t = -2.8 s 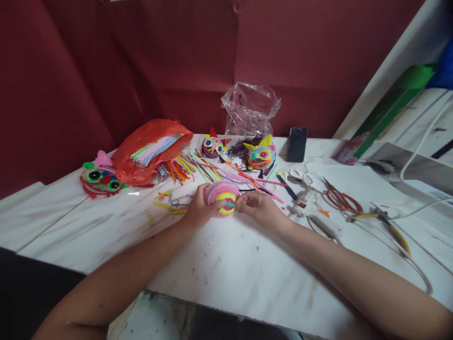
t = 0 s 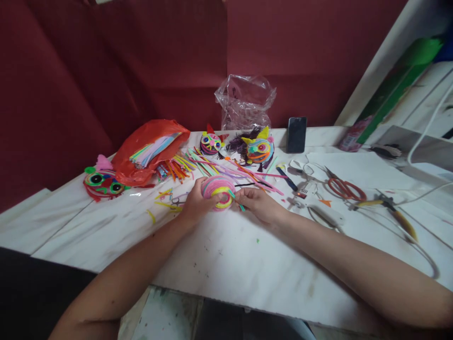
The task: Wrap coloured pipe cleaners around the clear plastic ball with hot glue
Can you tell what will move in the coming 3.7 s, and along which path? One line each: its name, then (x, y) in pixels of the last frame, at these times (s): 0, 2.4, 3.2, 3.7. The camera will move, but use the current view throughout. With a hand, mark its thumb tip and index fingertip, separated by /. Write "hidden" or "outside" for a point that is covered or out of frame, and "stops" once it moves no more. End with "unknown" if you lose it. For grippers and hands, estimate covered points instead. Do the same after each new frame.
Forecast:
ball wrapped in pink and yellow pipe cleaners: (219, 192) (224, 205) stops
teal green pipe cleaner: (234, 197) hidden (243, 210) (229, 203)
left hand: (222, 195)/(210, 180) (241, 230)/(238, 233) (228, 211)/(224, 217) (214, 196)/(212, 207)

